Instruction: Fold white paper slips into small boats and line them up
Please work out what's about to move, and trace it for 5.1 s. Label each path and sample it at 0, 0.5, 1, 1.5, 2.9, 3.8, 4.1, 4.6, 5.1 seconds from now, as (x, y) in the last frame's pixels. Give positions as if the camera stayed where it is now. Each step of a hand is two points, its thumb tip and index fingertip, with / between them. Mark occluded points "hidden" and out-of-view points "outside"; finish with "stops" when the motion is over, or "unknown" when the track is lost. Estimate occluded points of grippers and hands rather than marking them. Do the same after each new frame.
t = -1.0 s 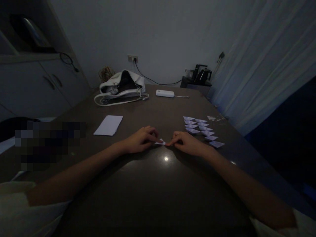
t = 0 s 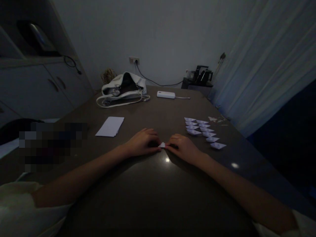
left hand: (161, 150)/(159, 146) (163, 145)/(164, 144) (164, 146)/(164, 142) (164, 146)/(165, 142) (157, 146)/(162, 148) (151, 150)/(161, 153) (150, 149)/(160, 153) (150, 149)/(161, 152) (150, 149)/(162, 151)
right hand: (166, 147)/(167, 148) (166, 147)/(165, 146) (163, 147)/(164, 143) (163, 146)/(165, 143) (171, 149)/(164, 150) (174, 153)/(162, 154) (174, 154)/(163, 155) (173, 156)/(161, 154) (165, 148)/(164, 145)

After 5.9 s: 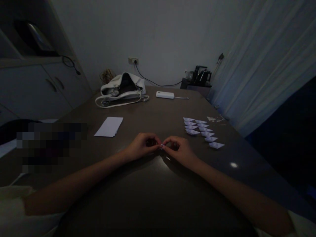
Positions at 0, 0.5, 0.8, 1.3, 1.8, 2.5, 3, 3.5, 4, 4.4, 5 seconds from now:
right hand: (162, 147)/(163, 146) (164, 146)/(163, 147) (164, 145)/(163, 147) (166, 143)/(166, 145) (168, 145)/(164, 146) (166, 147)/(168, 149) (166, 147)/(169, 148) (163, 148)/(163, 146) stops

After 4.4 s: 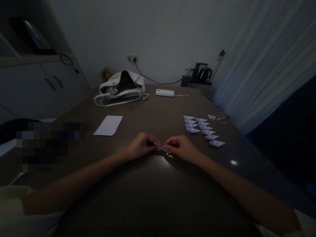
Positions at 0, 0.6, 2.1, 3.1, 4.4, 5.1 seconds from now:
folded white paper boat: (161, 147) (162, 142) (162, 139) (161, 145) (163, 138) (162, 144)
left hand: (161, 150)/(164, 146) (162, 146)/(163, 143) (160, 136)/(161, 140) (163, 145)/(162, 148) (158, 136)/(156, 143) (162, 145)/(164, 143)
right hand: (164, 147)/(163, 149) (163, 147)/(163, 147) (167, 137)/(168, 145) (165, 144)/(164, 146) (168, 138)/(167, 141) (166, 142)/(163, 140)

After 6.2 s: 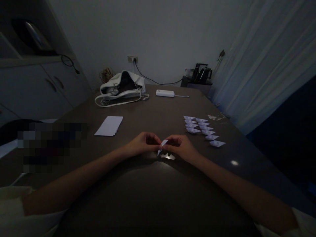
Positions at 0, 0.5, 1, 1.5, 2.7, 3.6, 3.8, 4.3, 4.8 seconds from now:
folded white paper boat: (162, 146) (162, 146) (163, 145) (163, 139) (160, 138) (158, 139) (158, 138) (158, 133) (160, 137)
left hand: (163, 149)/(161, 146) (163, 147)/(162, 145) (164, 146)/(161, 143) (162, 141)/(160, 138) (157, 140)/(159, 139) (158, 140)/(158, 142) (158, 140)/(158, 140) (159, 135)/(157, 136) (158, 137)/(160, 136)
right hand: (162, 147)/(162, 145) (162, 145)/(164, 146) (163, 143)/(165, 147) (168, 140)/(166, 141) (170, 140)/(164, 139) (169, 142)/(161, 140) (168, 141)/(162, 139) (166, 146)/(159, 136) (169, 140)/(164, 137)

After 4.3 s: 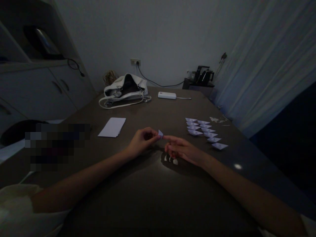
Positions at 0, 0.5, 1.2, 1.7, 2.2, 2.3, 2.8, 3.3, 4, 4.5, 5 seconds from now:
folded white paper boat: (160, 134) (162, 139) (161, 141) (163, 142) (164, 142) (163, 141) (162, 137) (165, 135) (166, 139) (166, 141) (196, 132)
left hand: (161, 137)/(159, 138) (160, 139)/(162, 137) (160, 142)/(161, 143) (161, 142)/(162, 143) (162, 143)/(162, 143) (162, 142)/(161, 142) (160, 138)/(159, 139) (164, 141)/(163, 136) stops
right hand: (168, 148)/(161, 138) (171, 142)/(166, 139) (172, 145)/(164, 142) (170, 144)/(168, 144) (170, 143)/(168, 144) (171, 143)/(167, 142) (170, 146)/(163, 138) (172, 140)/(168, 137) (174, 134)/(175, 137) (173, 141)/(173, 143) (204, 130)/(205, 131)

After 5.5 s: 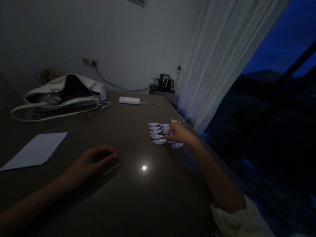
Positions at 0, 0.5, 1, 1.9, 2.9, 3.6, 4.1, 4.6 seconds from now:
white rectangular paper slip: (38, 149) (38, 149) (38, 149) (39, 150) (125, 159) (123, 169) (124, 170) (124, 171)
left hand: (116, 157)/(118, 157) (117, 156)/(118, 157) (110, 156)/(110, 154) (27, 160)/(38, 157) (116, 163)/(114, 161) (106, 167)/(114, 168) (114, 179)/(116, 172) (113, 190)/(118, 177)
right hand: (167, 139)/(166, 140) (165, 139)/(165, 139) (156, 132)/(159, 132) (154, 136)/(155, 135) (130, 157)/(134, 157) (138, 160)/(133, 163) (139, 161)/(133, 165) (135, 164)/(132, 164)

